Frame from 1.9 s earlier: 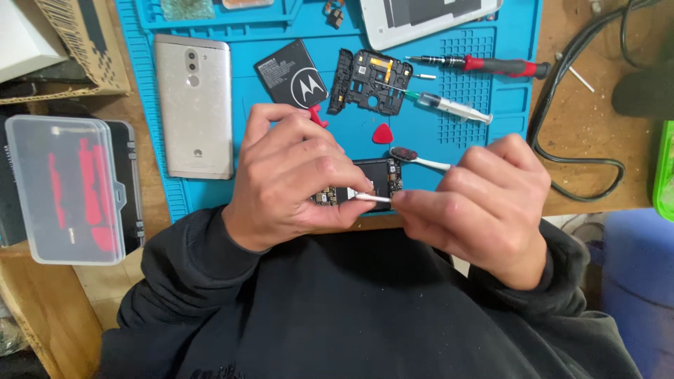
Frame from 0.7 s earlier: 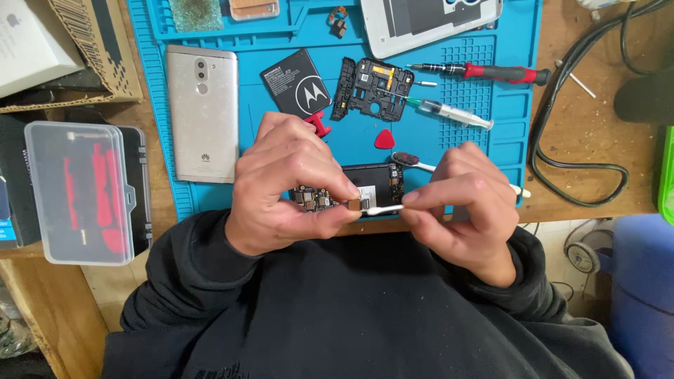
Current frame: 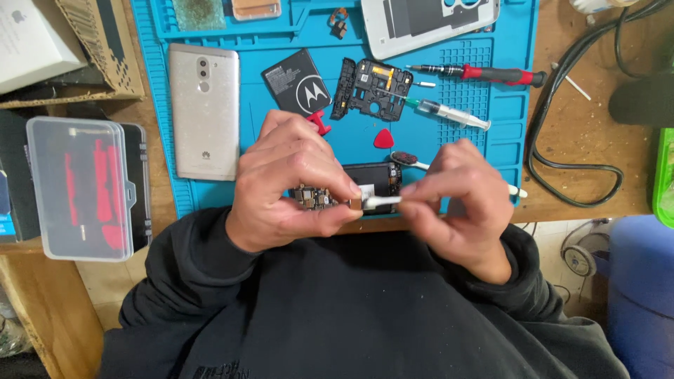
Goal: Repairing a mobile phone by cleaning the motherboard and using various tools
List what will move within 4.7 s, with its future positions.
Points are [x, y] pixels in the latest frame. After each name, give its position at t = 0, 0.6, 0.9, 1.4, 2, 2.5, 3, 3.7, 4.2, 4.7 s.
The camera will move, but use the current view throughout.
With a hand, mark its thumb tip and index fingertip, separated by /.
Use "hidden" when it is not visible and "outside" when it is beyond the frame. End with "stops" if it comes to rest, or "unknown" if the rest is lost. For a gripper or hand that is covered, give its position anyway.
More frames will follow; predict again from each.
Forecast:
white cotton swab: [392, 200] [448, 153] [441, 151] stops
pink and white toothbrush: [427, 166] [427, 166] [459, 176] [439, 213] [445, 210] [450, 204] [479, 176] [500, 173] stops
small camera module: [356, 203] [364, 194] [366, 196] [367, 201] [363, 204] [359, 207] [360, 201] [377, 201] [375, 214] hidden
left hand: [362, 211]/[354, 192] [369, 198]/[357, 182] [371, 199]/[362, 185] [372, 193]/[367, 187] [365, 208]/[360, 191] [362, 214]/[355, 191] [360, 205]/[355, 184] [376, 215]/[372, 195] [376, 222]/[371, 197] [372, 214]/[385, 227]
right hand: [404, 202]/[412, 192] [441, 160]/[455, 149] [447, 177]/[463, 169] [447, 208]/[431, 200] [453, 202]/[435, 194] [456, 198]/[437, 190] [474, 166]/[490, 176] [381, 224]/[389, 192] [381, 225]/[381, 206] [387, 236]/[388, 229]

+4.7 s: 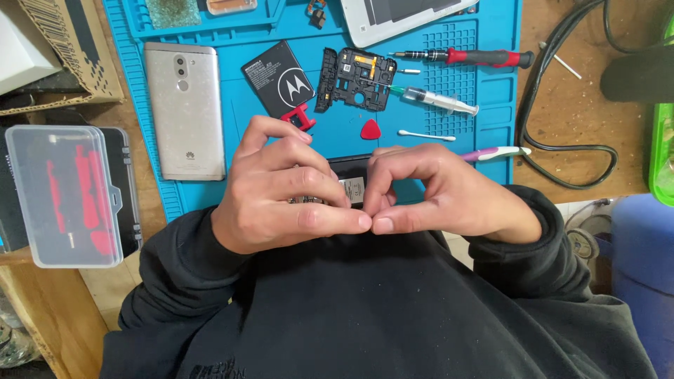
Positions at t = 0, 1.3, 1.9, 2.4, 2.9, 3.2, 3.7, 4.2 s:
white cotton swab: [427, 136] [427, 136] [400, 145] [465, 173] [400, 202] [380, 210] stops
left hand: [353, 207]/[367, 220] [357, 214]/[348, 195] [356, 203]/[348, 188] [356, 205]/[348, 188] [351, 203]/[343, 187] stops
right hand: [372, 228]/[373, 221] [441, 132]/[448, 134] [433, 164]/[426, 157] [438, 180]/[446, 167] [382, 200]/[401, 187] [365, 211]/[381, 197] stops

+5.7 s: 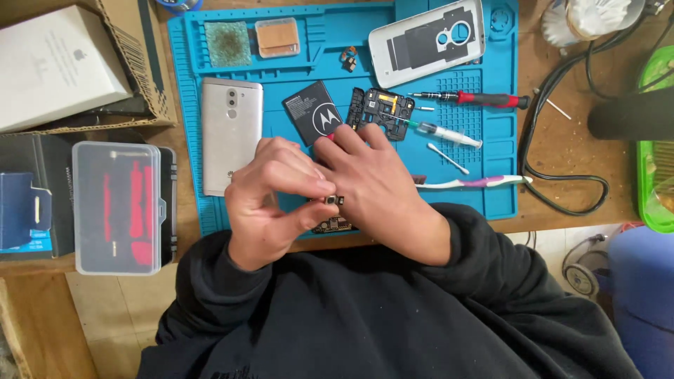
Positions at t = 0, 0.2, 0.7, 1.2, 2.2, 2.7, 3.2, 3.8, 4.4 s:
small camera module: [332, 200] [331, 206] [326, 216] [310, 219] [348, 203] [348, 208] [353, 212] [353, 216] [353, 206]
black tweezers: hidden hidden hidden [296, 164] [427, 182] [404, 218] [400, 217] [402, 209] [405, 204]
left hand: [335, 208]/[323, 192] [333, 217]/[318, 198] [328, 226]/[315, 205] [316, 228]/[296, 213] [355, 205]/[342, 192] [359, 211]/[345, 193] [359, 215]/[350, 197] [362, 219]/[352, 203] [360, 207]/[350, 190]
right hand: [317, 169]/[324, 175] [304, 177]/[318, 178] [285, 162]/[299, 167] [311, 167]/[280, 155] [435, 196]/[438, 172] [421, 228]/[404, 208] [413, 221]/[394, 209] [409, 214]/[394, 202] [394, 212]/[394, 198]

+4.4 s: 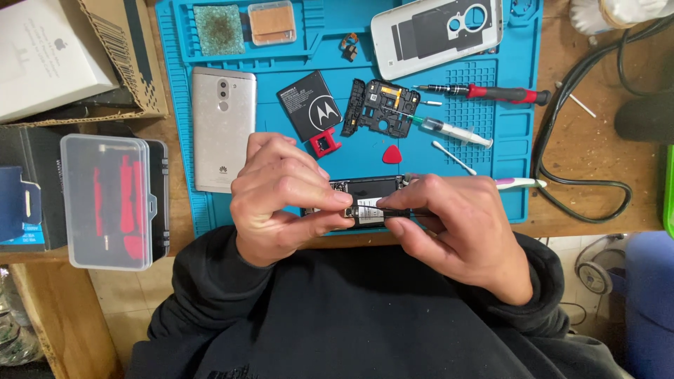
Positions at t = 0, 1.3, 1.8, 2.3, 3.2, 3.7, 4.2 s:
small camera module: [349, 212] [339, 61] [344, 63] [331, 57] stops
black tweezers: [403, 213] [375, 75] [385, 80] [391, 63] [489, 158] [498, 158] [500, 163]
left hand: [353, 218]/[343, 198] [335, 177]/[337, 175] [339, 180]/[345, 175] [346, 186]/[351, 179] [316, 154]/[306, 148] [327, 156]/[331, 123] [340, 170]/[335, 126]
right hand: [392, 220]/[393, 205] [378, 82]/[390, 72] [392, 92]/[414, 85] [388, 63]/[405, 60] [481, 158]/[485, 154] [505, 162]/[506, 162] [503, 165]/[504, 166]

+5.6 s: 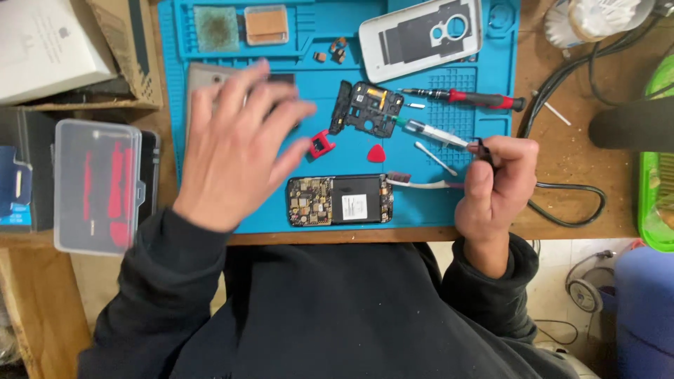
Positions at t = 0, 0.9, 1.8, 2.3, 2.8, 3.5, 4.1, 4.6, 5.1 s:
black tweezers: [482, 151] [459, 160] [469, 168] [462, 173] [382, 146] [404, 156] [398, 162] [388, 171] [376, 229]
black Motorola battery: [280, 84] [264, 100] stops
opened phone with exposed motherboard: [339, 200] [339, 200] [338, 197] [320, 190] [326, 186] [325, 182] [318, 191] [309, 190] [305, 184]
left hand: [308, 139]/[304, 111] [312, 230]/[315, 170] [305, 225]/[314, 144] [286, 218]/[297, 144] [289, 205]/[299, 128] [276, 151]/[297, 105] [261, 155]/[340, 120] [251, 149]/[327, 118] [251, 145]/[325, 114]
right hand: [485, 165]/[484, 153] [440, 157]/[455, 162] [445, 156]/[467, 176] [421, 160]/[447, 178] [348, 162]/[378, 161] [355, 181]/[394, 176] [350, 189]/[386, 180] [342, 185]/[376, 184] [349, 244]/[366, 229]

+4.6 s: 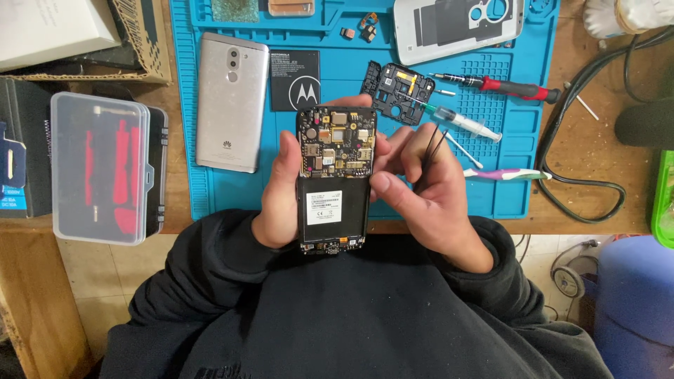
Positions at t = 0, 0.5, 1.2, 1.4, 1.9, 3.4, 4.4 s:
black tweezers: [428, 163] [418, 226] [392, 247] [391, 250] [379, 253] [415, 190] [398, 242]
opened phone with exposed motherboard: [335, 179] [332, 173] [336, 174] [336, 174] [334, 174] [335, 172] [322, 157]
left hand: [285, 134]/[363, 102] [287, 130]/[360, 97] [291, 134]/[361, 101] [292, 133]/[359, 101] [284, 128]/[359, 98] [288, 119]/[367, 96] [269, 110]/[343, 81]
right hand: [377, 176]/[412, 176] [395, 243]/[401, 223] [366, 257]/[383, 228] [362, 259]/[382, 229] [352, 265]/[377, 235] [426, 160]/[386, 157] [356, 236]/[353, 212]

